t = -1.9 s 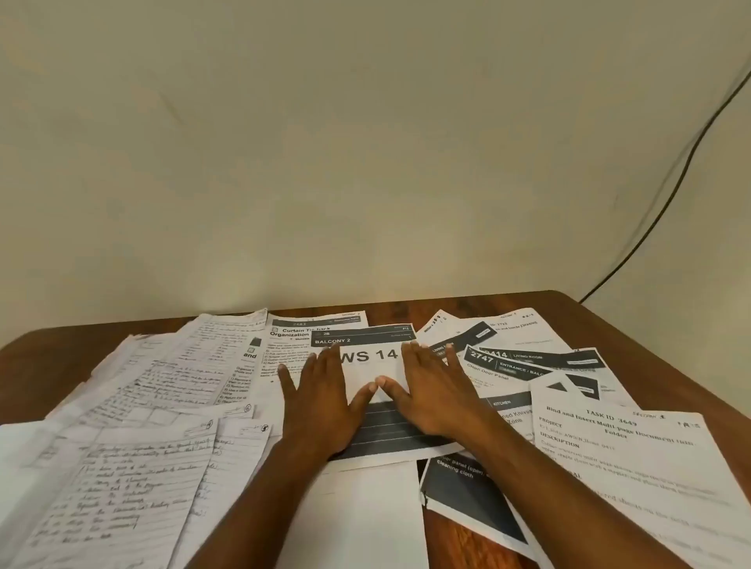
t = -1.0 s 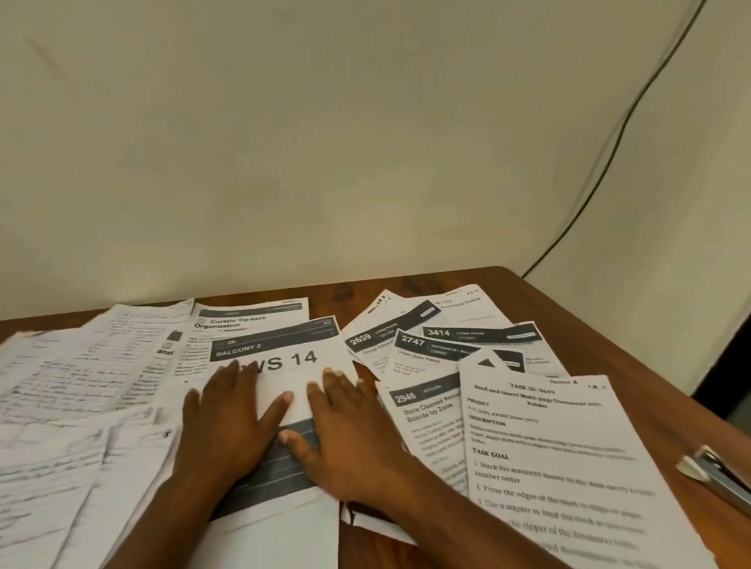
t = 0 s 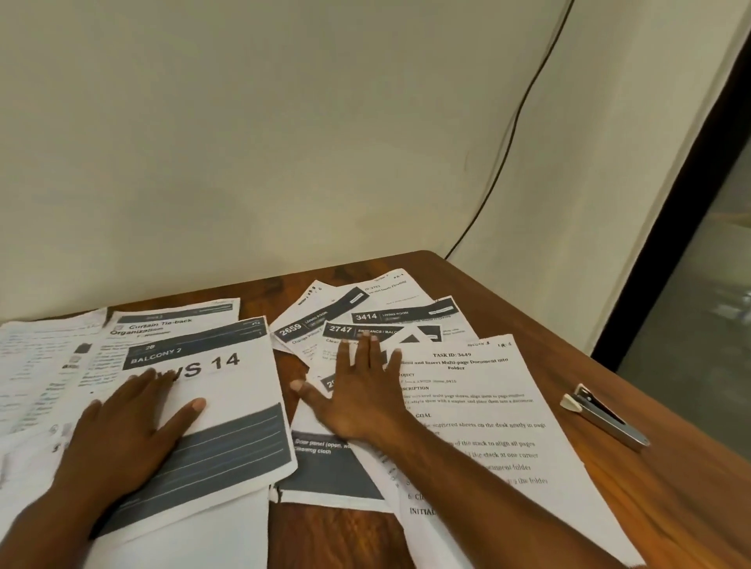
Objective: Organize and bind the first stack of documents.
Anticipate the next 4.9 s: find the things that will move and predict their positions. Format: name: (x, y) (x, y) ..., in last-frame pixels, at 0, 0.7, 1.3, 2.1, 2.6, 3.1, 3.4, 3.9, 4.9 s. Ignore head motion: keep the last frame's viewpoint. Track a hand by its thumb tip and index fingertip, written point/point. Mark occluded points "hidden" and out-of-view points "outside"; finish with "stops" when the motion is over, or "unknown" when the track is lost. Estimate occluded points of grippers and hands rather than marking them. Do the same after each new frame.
white printed sheet headed TASK ID: 3649: (499, 440) (447, 435) (426, 445) (373, 426) (357, 432) (249, 470) (240, 467) (248, 455) (218, 482)
printed sheet with dark header 2946: (393, 452) (358, 450) (330, 443) (406, 441) (450, 440) (377, 429) (377, 423) (377, 398) (351, 413)
printed sheet marked WS 14: (199, 417) (77, 387) stops
left hand: (198, 397)/(171, 371) (374, 400)/(346, 351) (327, 385)/(315, 353) (297, 354)/(294, 348) (293, 354)/(286, 337) (185, 382)/(183, 371) (181, 387)/(181, 375) stops
right hand: (297, 381)/(346, 337) (357, 351)/(359, 321) (376, 362)/(423, 326) (395, 335)/(398, 326) (387, 333)/(388, 328) (365, 357)/(389, 335) (365, 359)/(392, 332) (391, 323)/(393, 322) (357, 334)/(355, 328)

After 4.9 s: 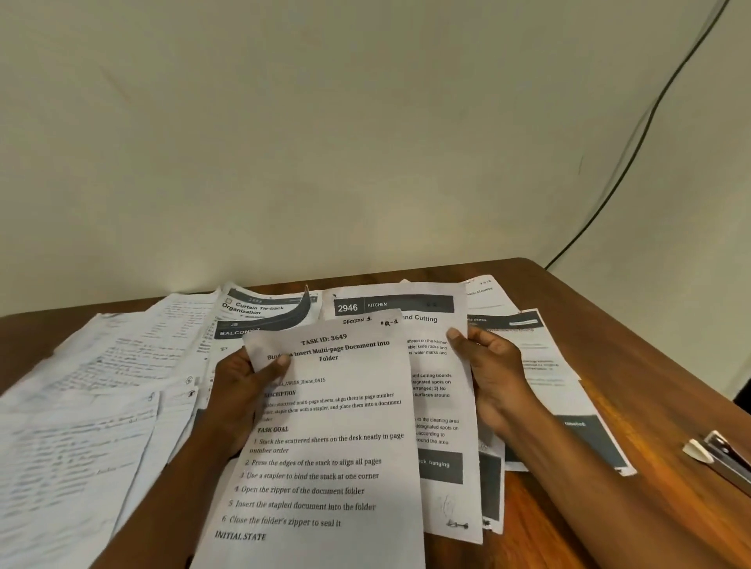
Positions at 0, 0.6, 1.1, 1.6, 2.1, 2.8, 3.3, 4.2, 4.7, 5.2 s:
white printed sheet headed TASK ID: 3649: (323, 446) (356, 442) (381, 444) (446, 405) (384, 428) (351, 440) (298, 442) (292, 454) (288, 455) (325, 436)
printed sheet with dark header 2946: (434, 411) (443, 396) (381, 320) (434, 254) (295, 473) hidden hidden hidden hidden hidden
printed sheet with dark header 2747: (490, 469) (490, 469) (490, 469) (490, 469) (490, 469) (436, 435) (418, 425) (420, 432) (421, 419) (432, 442)
left hand: (289, 360)/(291, 347) (313, 355)/(314, 349) (334, 361)/(335, 348) (365, 360)/(360, 345) (338, 350)/(309, 302) (303, 375)/(304, 373) (266, 378)/(262, 369) (264, 390)/(264, 379) (263, 390)/(263, 380) (306, 376)/(302, 350)
right hand: (446, 336)/(443, 330) (435, 341)/(423, 335) (423, 349)/(429, 333) (487, 306)/(483, 290) (440, 337)/(431, 328) (426, 372)/(416, 354) (397, 410)/(397, 367) (449, 367)/(464, 334) (463, 345)/(471, 327) (433, 359)/(435, 349)

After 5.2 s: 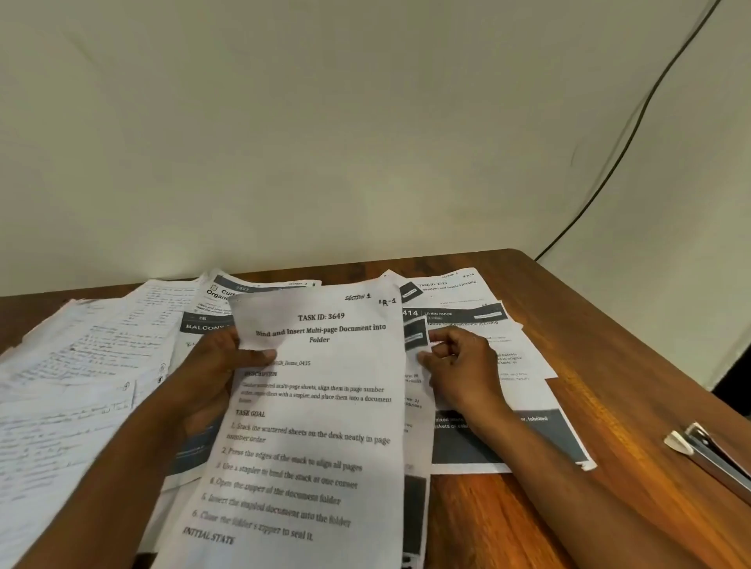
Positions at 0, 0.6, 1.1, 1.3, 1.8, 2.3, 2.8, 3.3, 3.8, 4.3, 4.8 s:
white printed sheet headed TASK ID: 3649: (307, 428) (362, 456) (356, 440) (359, 439) (343, 430) (335, 427) (324, 423) (332, 413) (355, 408) (366, 409) (376, 393)
printed sheet with dark header 2747: (417, 434) (231, 503) stops
printed sheet with dark header 3414: (499, 381) (506, 389) (502, 335) (507, 333) (579, 241) (487, 304) (443, 365) (426, 377) (420, 386) (369, 273) (345, 250)
printed sheet marked WS 14: (197, 340) (197, 340) (197, 340) (197, 340) (197, 340) (197, 340) (197, 340) (183, 382) (171, 386) stops
left hand: (287, 367)/(286, 339) (336, 385)/(344, 363) (347, 396)/(341, 366) (343, 403)/(342, 367) (317, 371)/(325, 354) (316, 380)/(313, 348) (296, 358)/(298, 341) (288, 346)/(285, 329) (299, 344)/(298, 324) (307, 341)/(275, 302) (318, 356)/(318, 339)
right hand: (420, 351)/(422, 340) (483, 352)/(514, 329) (537, 301)/(535, 309) (538, 297)/(536, 303) (659, 252)/(663, 255) (538, 284)/(534, 284) (467, 321)/(458, 318) (444, 329)/(435, 324) (431, 329)/(414, 327) (407, 340)/(403, 331) (412, 321)/(418, 310)

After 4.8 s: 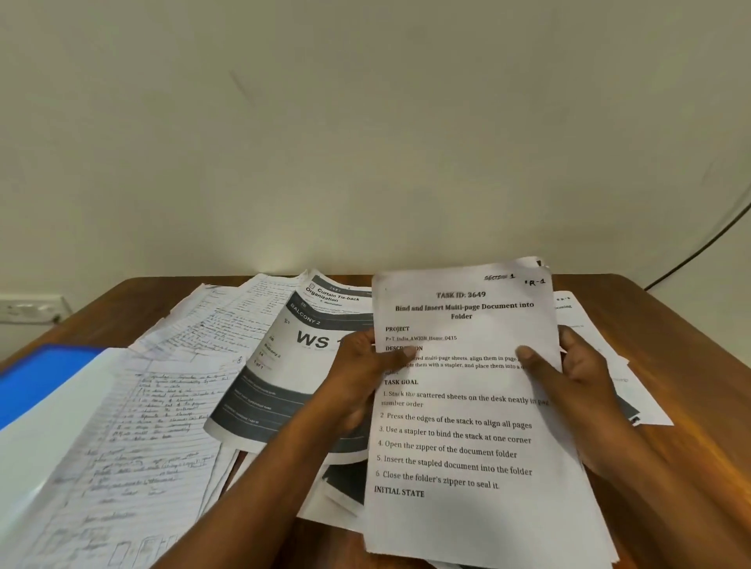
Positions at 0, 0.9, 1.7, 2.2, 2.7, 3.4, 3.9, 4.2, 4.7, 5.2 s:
white printed sheet headed TASK ID: 3649: (469, 405) (258, 396) (291, 415) (299, 413) (292, 400) (365, 414) (360, 422) (360, 421) (361, 418) (386, 400)
printed sheet with dark header 2747: (343, 483) (455, 438) (494, 464) (494, 464) (494, 464) (489, 469) (489, 470) (498, 453) (498, 447) (526, 399)
printed sheet marked WS 14: (293, 370) (352, 383) (401, 412) (414, 416) (407, 405) (277, 438) stops
left hand: (413, 360)/(413, 344) (226, 356)/(228, 348) (268, 367)/(271, 359) (275, 370)/(278, 363) (268, 355)/(272, 348) (342, 363)/(345, 353) (344, 370)/(349, 361) (345, 371)/(349, 361) (343, 368)/(349, 360) (367, 361)/(363, 340)
right hand: (517, 338)/(520, 328) (386, 481)/(375, 410) (425, 419)/(435, 399) (452, 411)/(454, 390) (442, 404)/(452, 388) (466, 404)/(483, 361) (505, 397)/(528, 358) (540, 362)/(545, 348) (526, 388)/(522, 376) (581, 336)/(568, 338)

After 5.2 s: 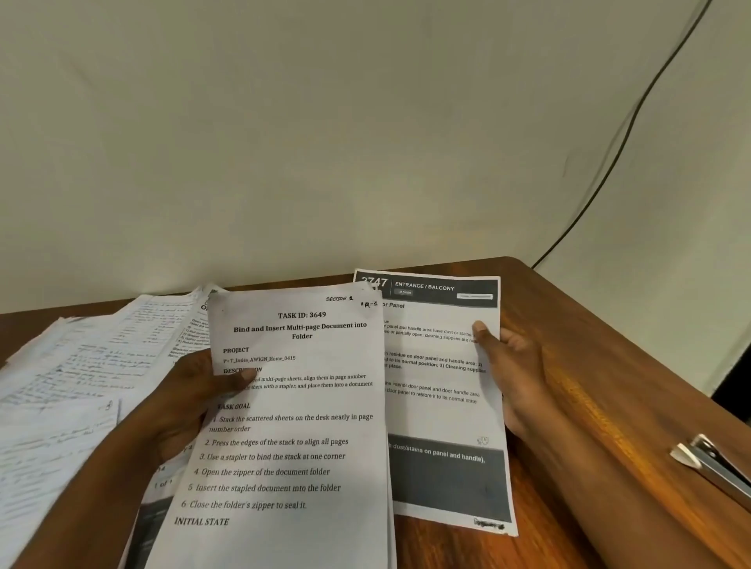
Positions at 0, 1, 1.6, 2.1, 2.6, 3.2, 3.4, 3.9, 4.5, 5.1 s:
white printed sheet headed TASK ID: 3649: (291, 422) (352, 423) (376, 406) (431, 350) (365, 434) (275, 431) (280, 436) stops
printed sheet with dark header 2747: (432, 393) (453, 402) (327, 277) hidden hidden hidden hidden hidden hidden hidden
printed sheet with dark header 2659: (394, 358) (394, 358) (394, 358) (394, 358) (394, 358) (405, 388) (394, 415) (405, 420) (414, 419) (423, 412)
left hand: (261, 386)/(264, 359) (314, 375)/(312, 361) (322, 364)/(317, 343) (358, 374)/(342, 327) (322, 378)/(324, 361) (233, 374)/(228, 368) (236, 383)/(234, 375) (237, 382)/(236, 375) (243, 386)/(243, 378) (240, 384)/(244, 376)
right hand: (475, 323)/(464, 327) (453, 323)/(422, 328) (421, 339)/(430, 315) (485, 303)/(489, 291) (405, 364)/(404, 349) (401, 392)/(426, 392) (399, 385)/(423, 376) (429, 381)/(446, 349) (427, 360)/(436, 325) (447, 354)/(435, 357)

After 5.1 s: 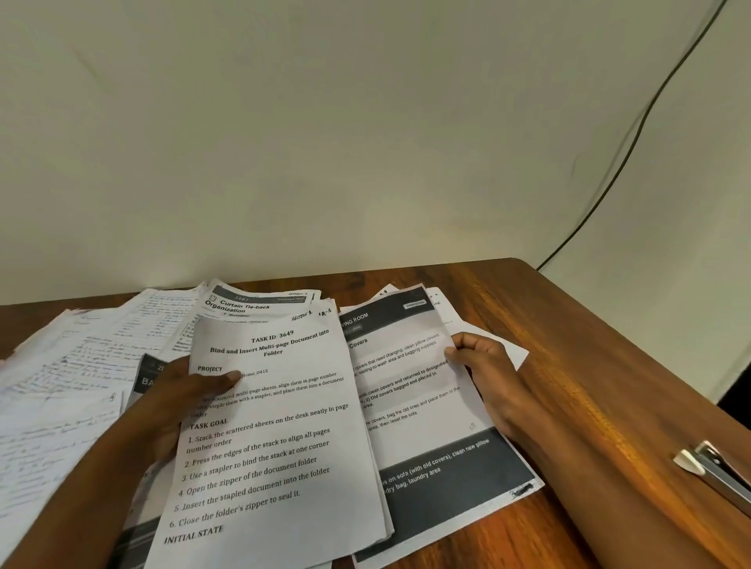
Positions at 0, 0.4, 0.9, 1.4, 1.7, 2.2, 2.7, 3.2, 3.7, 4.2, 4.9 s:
white printed sheet headed TASK ID: 3649: (276, 434) (273, 432) (277, 431) (301, 426) (322, 423) (342, 423) (363, 367) (400, 314) (420, 300) (424, 307) (378, 307)
printed sheet with dark header 2659: (422, 411) (420, 416) (423, 409) (424, 372) (440, 381) (368, 279) (361, 218) (442, 170) (455, 169) (471, 161) (412, 156)
printed sheet marked WS 14: (153, 487) (153, 487) (153, 487) (153, 487) (153, 487) (151, 473) (175, 473) (175, 504) (186, 502) (220, 441) (200, 442)
left hand: (241, 379)/(246, 371) (241, 378)/(245, 366) (246, 376)/(249, 362) (284, 356)/(275, 345) (294, 355)/(291, 346) (308, 351)/(306, 346) (301, 316)/(297, 307) (327, 334)/(269, 258) (335, 447)/(261, 386) (305, 436)/(304, 360) (326, 327)/(313, 308)
right hand: (448, 354)/(437, 357) (461, 361)/(441, 347) (451, 345)/(441, 350) (473, 324)/(470, 323) (467, 326)/(461, 329) (445, 334)/(428, 341) (428, 332)/(432, 317) (477, 305)/(483, 309) (493, 302)/(500, 316) (491, 299)/(493, 301) (460, 314)/(453, 297)

